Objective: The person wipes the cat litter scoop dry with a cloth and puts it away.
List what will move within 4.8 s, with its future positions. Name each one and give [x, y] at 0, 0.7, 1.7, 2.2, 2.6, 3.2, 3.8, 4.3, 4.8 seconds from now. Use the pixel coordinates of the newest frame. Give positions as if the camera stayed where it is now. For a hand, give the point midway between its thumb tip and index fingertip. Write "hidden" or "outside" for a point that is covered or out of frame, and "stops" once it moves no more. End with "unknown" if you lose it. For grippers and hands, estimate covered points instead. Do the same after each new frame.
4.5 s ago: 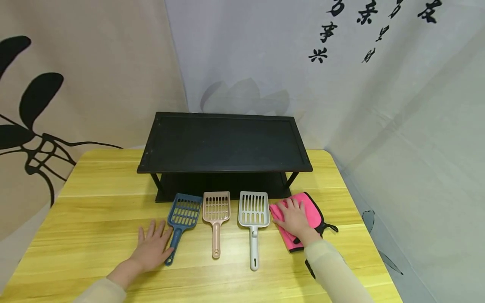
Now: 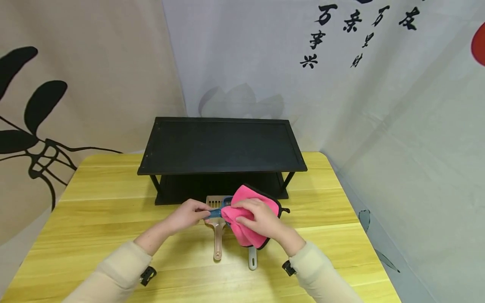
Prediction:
blue litter scoop: [222, 212] [228, 212] [231, 211] [231, 210] [226, 212] [218, 201] [220, 203] [223, 202] [223, 210]
pink cloth with black trim: [252, 215] [262, 213] [254, 208] [261, 211] [262, 215] [258, 207] [245, 209] [256, 205] [268, 203]
left hand: [208, 214] [207, 212] [213, 211] [211, 210] [199, 213] [190, 207] [201, 209] [198, 209] [197, 211]
right hand: [229, 213] [241, 212] [238, 197] [238, 202] [249, 199] [251, 192] [227, 201] [247, 192] [263, 183]

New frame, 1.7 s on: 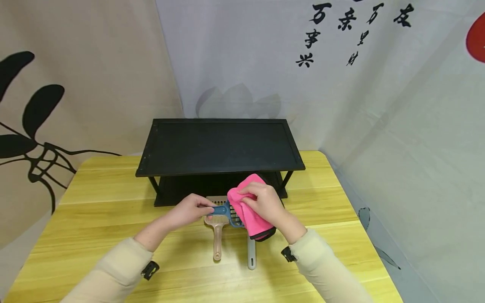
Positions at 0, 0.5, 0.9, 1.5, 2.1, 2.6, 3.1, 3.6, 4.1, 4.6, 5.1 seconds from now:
blue litter scoop: [230, 211] [229, 210] [224, 212] [216, 201] [218, 203] [221, 202] [222, 210] [224, 212] [223, 213] [230, 214] [232, 217]
pink cloth with black trim: [252, 207] [259, 210] [260, 215] [256, 207] [243, 209] [254, 205] [266, 203] [259, 207] [263, 215] [258, 199] [242, 207]
left hand: [211, 211] [210, 210] [198, 213] [189, 208] [199, 210] [196, 209] [195, 211] [200, 210] stops
right hand: [236, 196] [236, 202] [247, 198] [249, 192] [225, 201] [245, 191] [261, 183] [241, 191] [239, 200] [252, 179] [237, 190]

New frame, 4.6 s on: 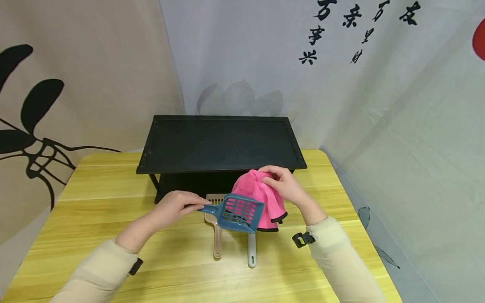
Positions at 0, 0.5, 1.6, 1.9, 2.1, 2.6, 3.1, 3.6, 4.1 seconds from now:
blue litter scoop: [232, 212] [234, 215] [214, 188] [209, 180] [207, 176] [197, 160] [181, 151] [179, 151] [177, 154]
pink cloth with black trim: [260, 198] [244, 205] [268, 204] [276, 203] [279, 204] [283, 208] stops
left hand: [202, 206] [203, 208] [184, 189] [179, 183] [176, 179] [168, 169] [159, 165] [158, 164] [161, 178]
right hand: [254, 177] [239, 189] [270, 180] [281, 180] [285, 182] [287, 186] stops

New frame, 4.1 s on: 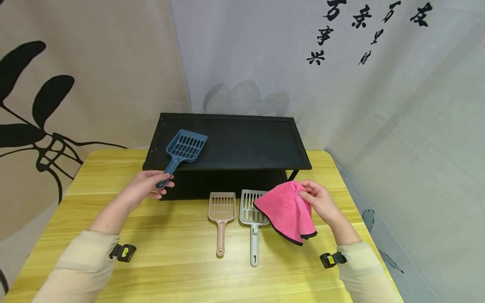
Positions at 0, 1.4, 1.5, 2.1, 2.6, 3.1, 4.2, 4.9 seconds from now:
blue litter scoop: [183, 151] [182, 139] stops
beige litter scoop: [221, 217] [221, 217] [221, 217] [221, 217] [221, 217] [221, 217] [208, 205] [213, 207]
left hand: [166, 175] [181, 174] [181, 175] [192, 185] [204, 220] [212, 230] [192, 218] [193, 212]

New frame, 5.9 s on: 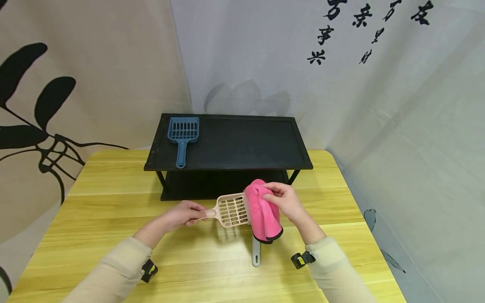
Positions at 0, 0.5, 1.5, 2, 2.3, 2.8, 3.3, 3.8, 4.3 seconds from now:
pink cloth with black trim: [263, 211] [253, 214] [259, 216] [265, 211] [270, 213] [259, 211] [252, 214] [260, 212] [270, 214]
right hand: [258, 191] [241, 202] [236, 222] [246, 215] [253, 206] [242, 193] [232, 199] [243, 198] [256, 195]

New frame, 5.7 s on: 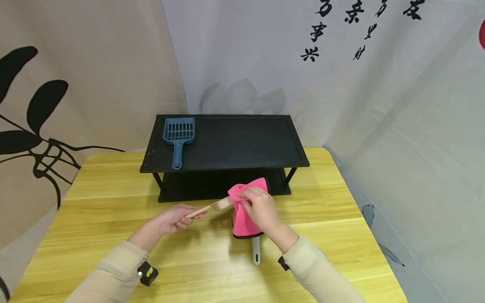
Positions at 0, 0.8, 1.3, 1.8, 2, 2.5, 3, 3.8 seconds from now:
beige litter scoop: [224, 203] [223, 210] [228, 215] [230, 214] [228, 211] [228, 216] [234, 215] [225, 207]
pink cloth with black trim: [248, 208] [264, 202] [255, 203] [258, 207] [261, 208] [262, 205] [238, 203] [255, 206]
right hand: [233, 197] [258, 183] [238, 191] [238, 197] [243, 195] [253, 185] [240, 190] [253, 186]

